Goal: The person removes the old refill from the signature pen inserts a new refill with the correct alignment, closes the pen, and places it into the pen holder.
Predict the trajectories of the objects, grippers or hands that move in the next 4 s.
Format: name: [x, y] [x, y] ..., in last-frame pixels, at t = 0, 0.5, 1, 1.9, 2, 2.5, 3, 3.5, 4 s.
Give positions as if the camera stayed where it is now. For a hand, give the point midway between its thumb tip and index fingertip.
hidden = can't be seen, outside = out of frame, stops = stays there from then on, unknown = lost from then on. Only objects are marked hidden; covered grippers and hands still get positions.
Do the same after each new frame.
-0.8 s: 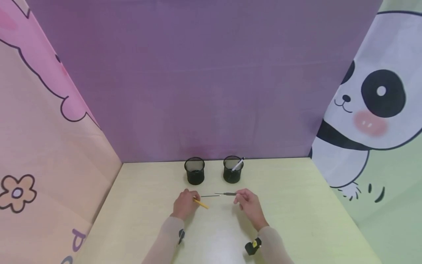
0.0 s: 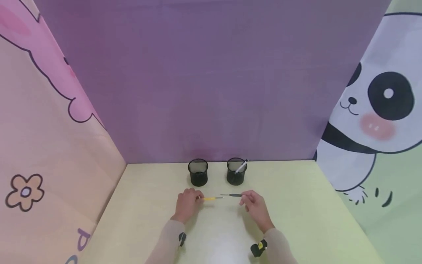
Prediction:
yellow pen barrel: [208, 199] [209, 196] [210, 196] [218, 198] stops
left hand: [205, 200] [206, 197] [207, 196] [215, 199] stops

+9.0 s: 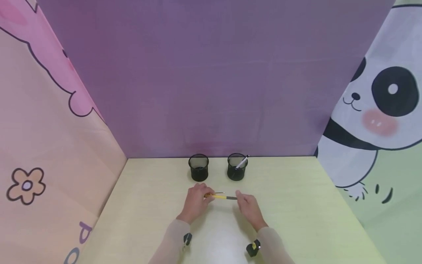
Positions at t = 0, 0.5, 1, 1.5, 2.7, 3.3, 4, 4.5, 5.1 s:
black pen grip section with refill: [232, 198] [231, 196] [231, 197] [231, 197] [230, 199] [233, 201] [240, 207] [243, 193] [247, 177]
yellow pen barrel: [219, 197] [217, 196] [218, 197] [218, 197] [217, 198] [219, 199] [225, 203] [239, 184] [259, 171]
left hand: [216, 196] [215, 196] [215, 197] [216, 196] [214, 197] [216, 199] [208, 198] [202, 203] [201, 204]
right hand: [239, 198] [237, 196] [237, 197] [238, 196] [235, 194] [227, 199] [236, 206] [247, 192] [248, 174]

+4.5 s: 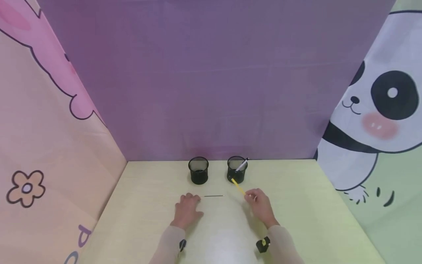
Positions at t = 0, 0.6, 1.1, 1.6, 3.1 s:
black pen grip section with refill: [243, 196] [247, 179] [246, 166] hidden hidden
yellow pen barrel: [239, 187] [259, 174] [258, 162] [247, 167] [245, 167]
right hand: [247, 194] [248, 177] [249, 163] [247, 166] [249, 183]

